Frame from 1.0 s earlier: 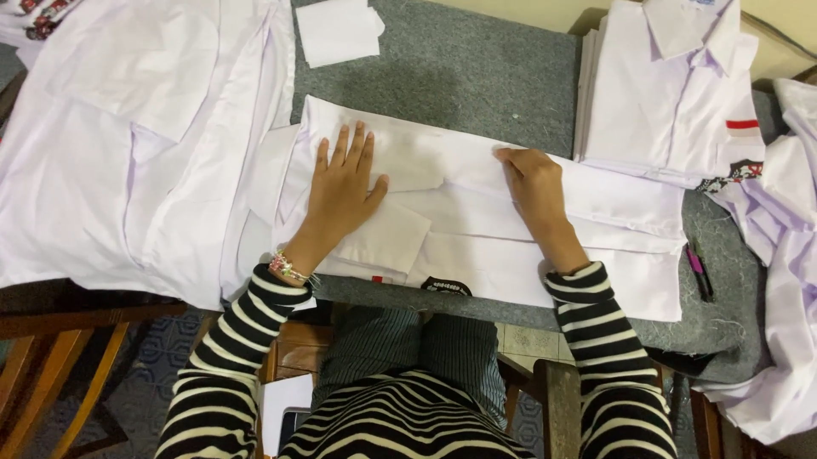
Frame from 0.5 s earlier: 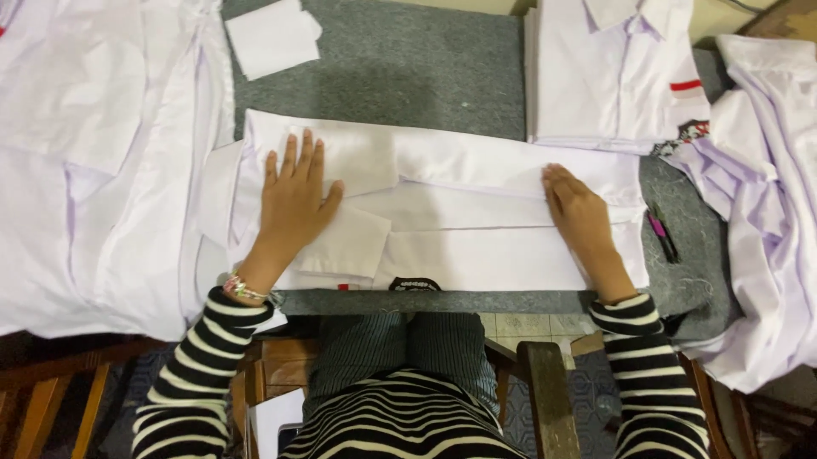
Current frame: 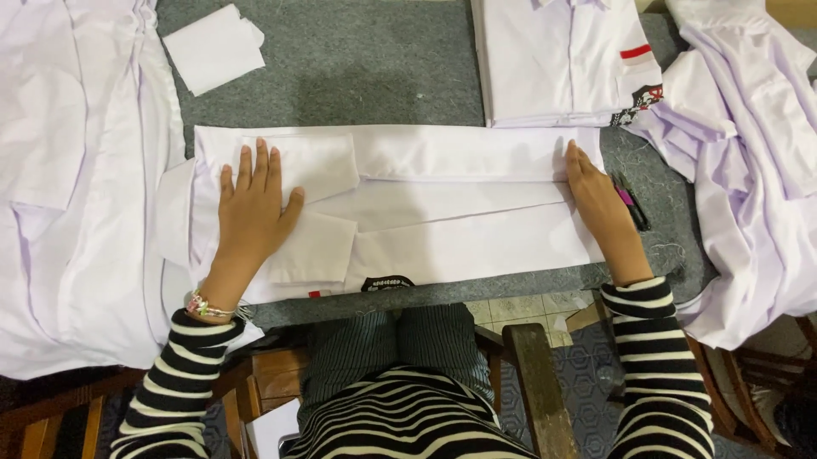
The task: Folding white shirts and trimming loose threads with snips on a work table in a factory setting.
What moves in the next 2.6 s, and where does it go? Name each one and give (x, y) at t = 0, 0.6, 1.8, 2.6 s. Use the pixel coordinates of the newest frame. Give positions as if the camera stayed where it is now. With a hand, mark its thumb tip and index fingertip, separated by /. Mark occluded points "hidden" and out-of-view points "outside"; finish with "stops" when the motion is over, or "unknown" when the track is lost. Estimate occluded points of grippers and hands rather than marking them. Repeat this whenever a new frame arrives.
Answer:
left hand: (299, 191)/(275, 153) (352, 191)/(345, 151) (407, 246)/(411, 209) (301, 246)/(280, 205)
right hand: (579, 176)/(569, 147) (458, 191)/(454, 161) (456, 234)/(451, 201) (481, 221)/(481, 184)

